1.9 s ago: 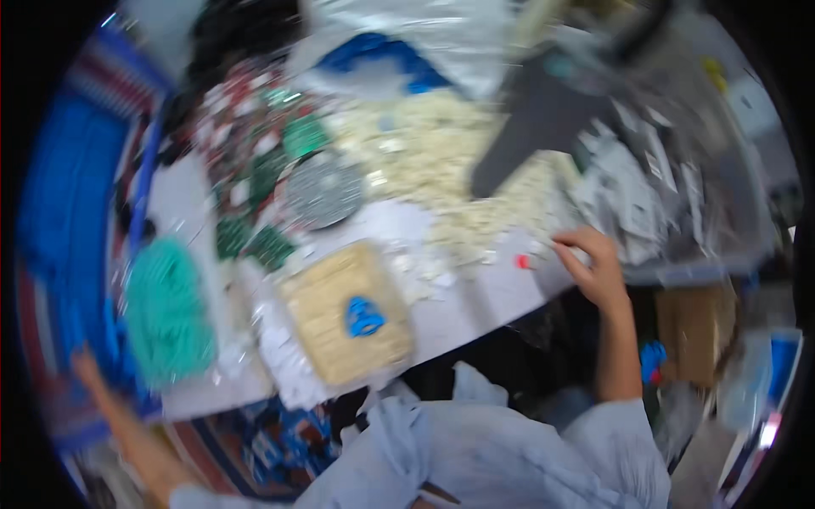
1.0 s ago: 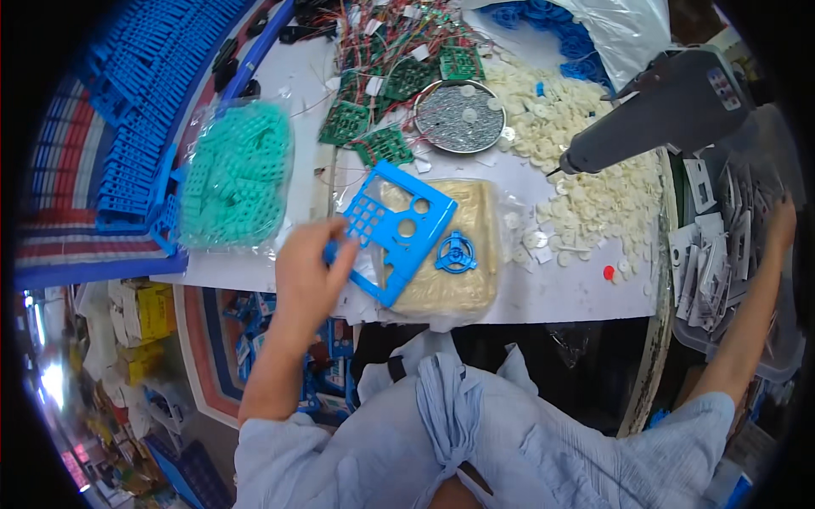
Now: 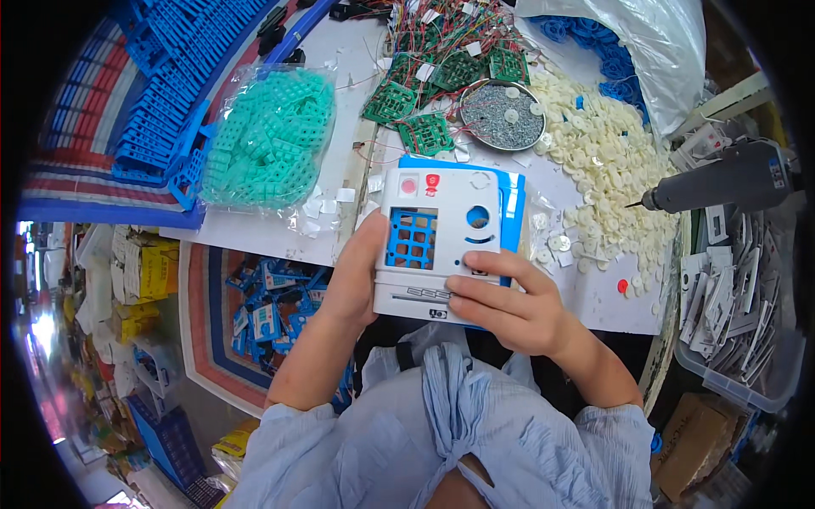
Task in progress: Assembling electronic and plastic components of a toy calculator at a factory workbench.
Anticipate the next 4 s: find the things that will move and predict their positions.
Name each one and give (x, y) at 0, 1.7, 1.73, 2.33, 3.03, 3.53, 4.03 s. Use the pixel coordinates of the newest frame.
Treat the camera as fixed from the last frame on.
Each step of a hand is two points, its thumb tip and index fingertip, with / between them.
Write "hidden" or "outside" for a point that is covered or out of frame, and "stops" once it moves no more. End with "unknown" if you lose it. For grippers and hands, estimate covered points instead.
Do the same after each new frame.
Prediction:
blue plastic calculator housing: (458, 235) (427, 240) (426, 240) (410, 244) (398, 249) (443, 238) (462, 223)
white printed faceplate: (439, 244) (405, 267) (404, 267) (390, 273) (391, 270) (432, 253) (453, 236)
left hand: (382, 219)/(415, 203) (371, 266)/(362, 230) (371, 267)/(363, 232) (353, 274)/(341, 237) (343, 271)/(357, 261) (386, 229)/(396, 231) (404, 160)/(427, 165)
right hand: (474, 316)/(462, 303) (456, 295)/(463, 210) (457, 296)/(462, 210) (440, 299)/(449, 215) (445, 288)/(438, 225) (485, 273)/(480, 217) (499, 259)/(490, 206)

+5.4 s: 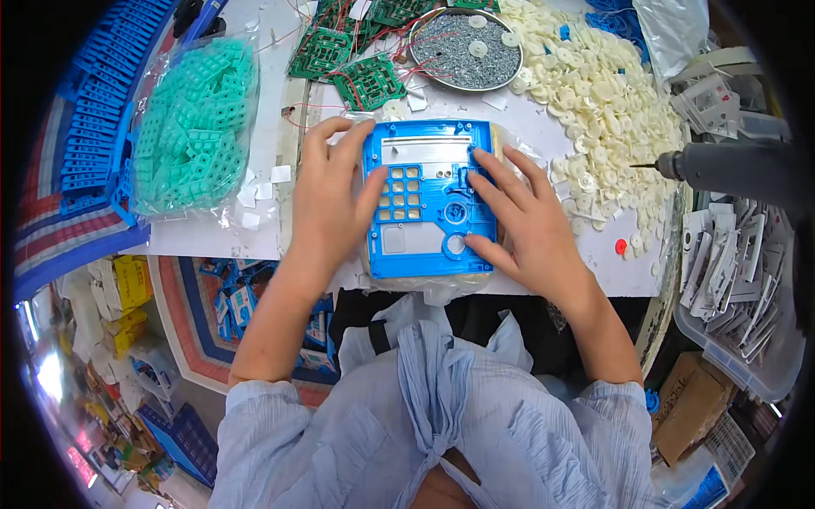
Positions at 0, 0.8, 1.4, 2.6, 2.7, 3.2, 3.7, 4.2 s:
small white plastic disc: hidden hidden (492, 273) (458, 214) stops
left hand: (376, 169)/(370, 122) (429, 274)/(443, 228) (485, 299)/(483, 292) (423, 249)/(450, 219) (423, 250)/(451, 219) (423, 255)/(449, 222) (420, 253)/(442, 230) (426, 241)/(446, 223)
right hand: (479, 237)/(477, 176) (575, 134)/(571, 117) (499, 291)/(497, 271) (470, 219)/(485, 220) (470, 218)/(485, 220) (477, 248)/(473, 218) (482, 251)/(476, 222) (470, 267)/(467, 221)

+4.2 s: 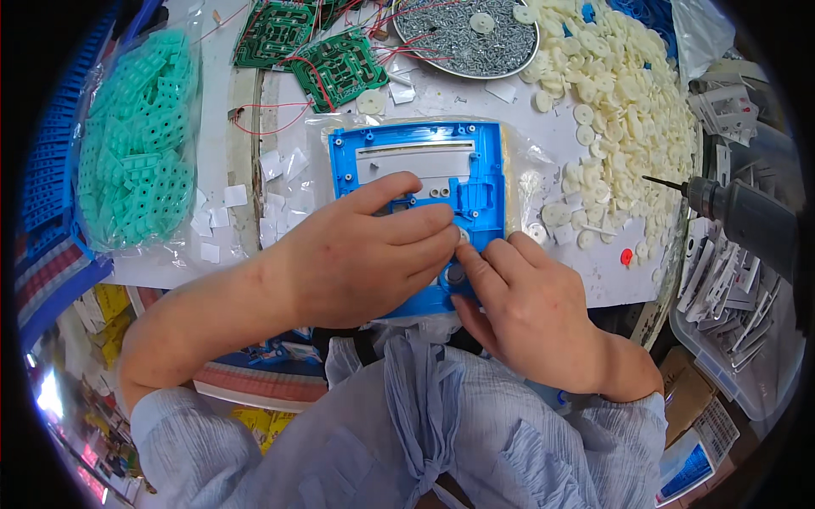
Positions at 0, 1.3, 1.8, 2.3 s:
gray electric screwdriver: (754, 219) (766, 240) (760, 211) (788, 313)
left hand: (418, 270)/(440, 248) (431, 222)/(460, 204) (494, 47)/(483, 40) (499, 31)/(481, 21)

